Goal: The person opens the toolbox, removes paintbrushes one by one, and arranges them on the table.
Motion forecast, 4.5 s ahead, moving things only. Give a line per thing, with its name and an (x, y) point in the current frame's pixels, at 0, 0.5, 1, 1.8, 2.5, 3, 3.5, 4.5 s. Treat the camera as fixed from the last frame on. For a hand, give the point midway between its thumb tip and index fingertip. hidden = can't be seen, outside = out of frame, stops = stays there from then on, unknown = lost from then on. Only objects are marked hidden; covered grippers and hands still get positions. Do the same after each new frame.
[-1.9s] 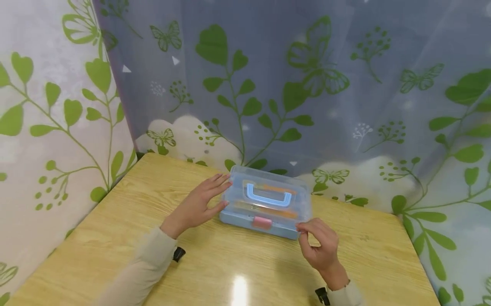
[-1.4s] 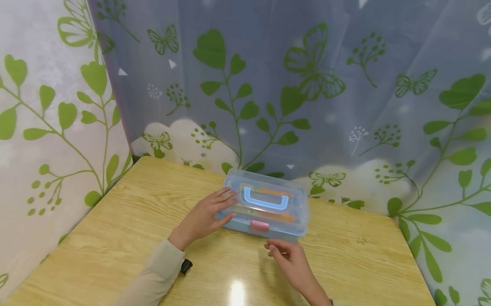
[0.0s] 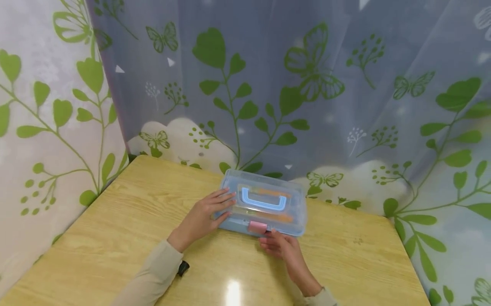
right hand: (267, 226) (258, 225) (258, 224) (258, 227) (257, 230) (258, 236) (261, 239) (296, 222)

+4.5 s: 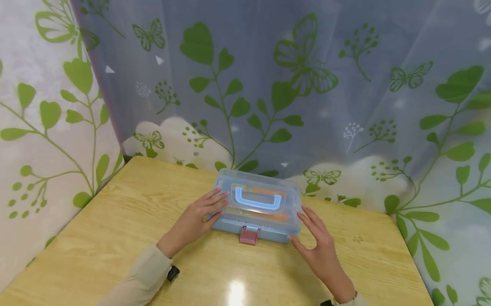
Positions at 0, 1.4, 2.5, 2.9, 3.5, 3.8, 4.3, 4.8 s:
left hand: (228, 206) (227, 204) (225, 201) (223, 197) (217, 202) (213, 220) (207, 230) (208, 230)
right hand: (292, 222) (289, 221) (294, 214) (295, 210) (298, 199) (298, 193) (299, 182) (300, 178)

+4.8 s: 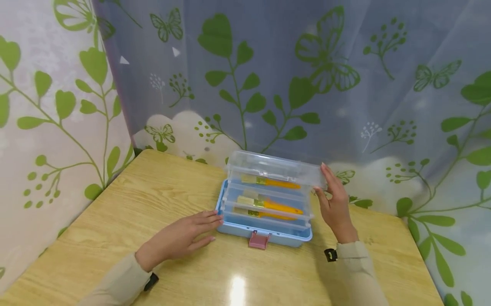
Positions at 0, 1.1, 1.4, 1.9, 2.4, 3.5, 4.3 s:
blue plastic toolbox with clear lid: (269, 202) (269, 198) (270, 200) (271, 208) (271, 216) (270, 218) (269, 222)
left hand: (221, 227) (223, 226) (223, 229) (222, 237) (218, 248) (222, 253) (222, 253)
right hand: (315, 177) (310, 169) (313, 174) (319, 181) (322, 185) (315, 183) (313, 188)

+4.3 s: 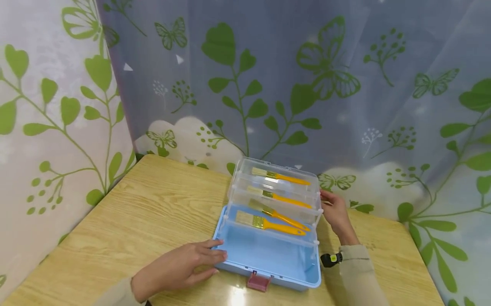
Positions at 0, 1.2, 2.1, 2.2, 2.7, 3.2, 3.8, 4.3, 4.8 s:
right hand: (314, 193) (313, 202) (317, 199) (319, 198) (325, 194) (308, 196) (285, 208) (285, 210) (284, 213)

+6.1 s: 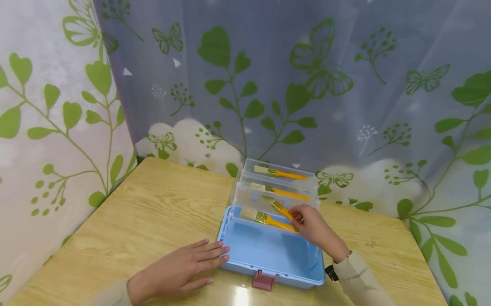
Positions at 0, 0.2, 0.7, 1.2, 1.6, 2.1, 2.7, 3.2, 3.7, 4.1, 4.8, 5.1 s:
orange-handled paintbrush: (285, 212) (284, 212) (281, 214) (282, 210) (283, 211) (286, 208) (294, 208) (304, 213) (319, 223) (323, 222) (331, 224) (333, 226)
right hand: (286, 214) (286, 216) (284, 215) (286, 211) (285, 212) (289, 211) (295, 211) (306, 217) (319, 226) (323, 226) (328, 228) (329, 230)

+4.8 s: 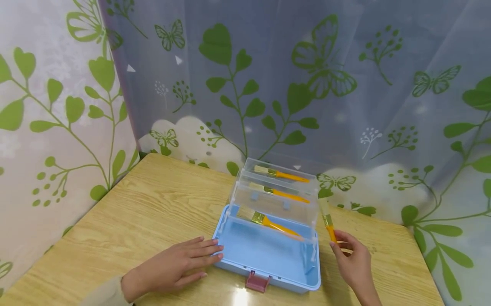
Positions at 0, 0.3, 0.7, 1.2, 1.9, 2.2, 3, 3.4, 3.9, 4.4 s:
orange-handled paintbrush: (330, 228) (332, 230) (331, 235) (330, 240) (329, 248) (329, 250) (324, 252) (323, 252) (323, 259) (323, 259)
right hand: (327, 232) (328, 234) (329, 238) (327, 242) (326, 247) (326, 250) (320, 252) (320, 252) (319, 235) (301, 221)

